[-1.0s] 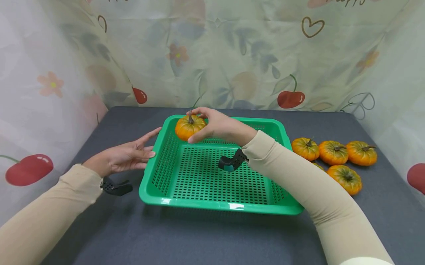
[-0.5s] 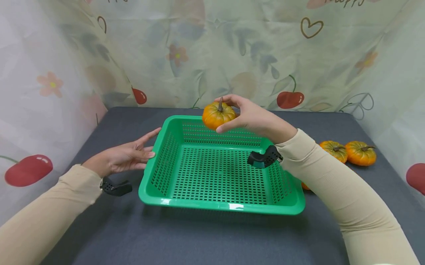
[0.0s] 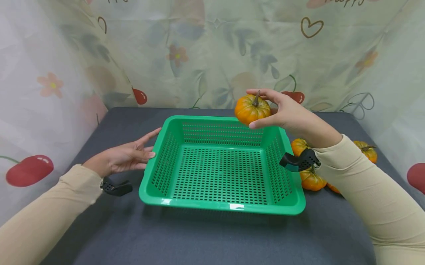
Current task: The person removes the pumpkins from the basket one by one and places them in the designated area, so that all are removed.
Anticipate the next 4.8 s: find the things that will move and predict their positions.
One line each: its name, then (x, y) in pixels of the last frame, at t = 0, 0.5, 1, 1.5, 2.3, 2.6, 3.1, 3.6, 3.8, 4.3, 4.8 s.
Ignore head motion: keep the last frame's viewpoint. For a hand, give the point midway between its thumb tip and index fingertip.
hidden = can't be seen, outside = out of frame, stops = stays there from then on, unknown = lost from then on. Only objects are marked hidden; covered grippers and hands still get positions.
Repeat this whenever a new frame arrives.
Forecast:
small orange pumpkin: (252, 110) (288, 115) (328, 127) (359, 144) (380, 168) (381, 175) (378, 180) stops
right hand: (247, 109) (280, 113) (318, 123) (346, 139) (369, 162) (369, 167) (367, 168) (364, 168) (364, 167) (364, 167) (368, 169)

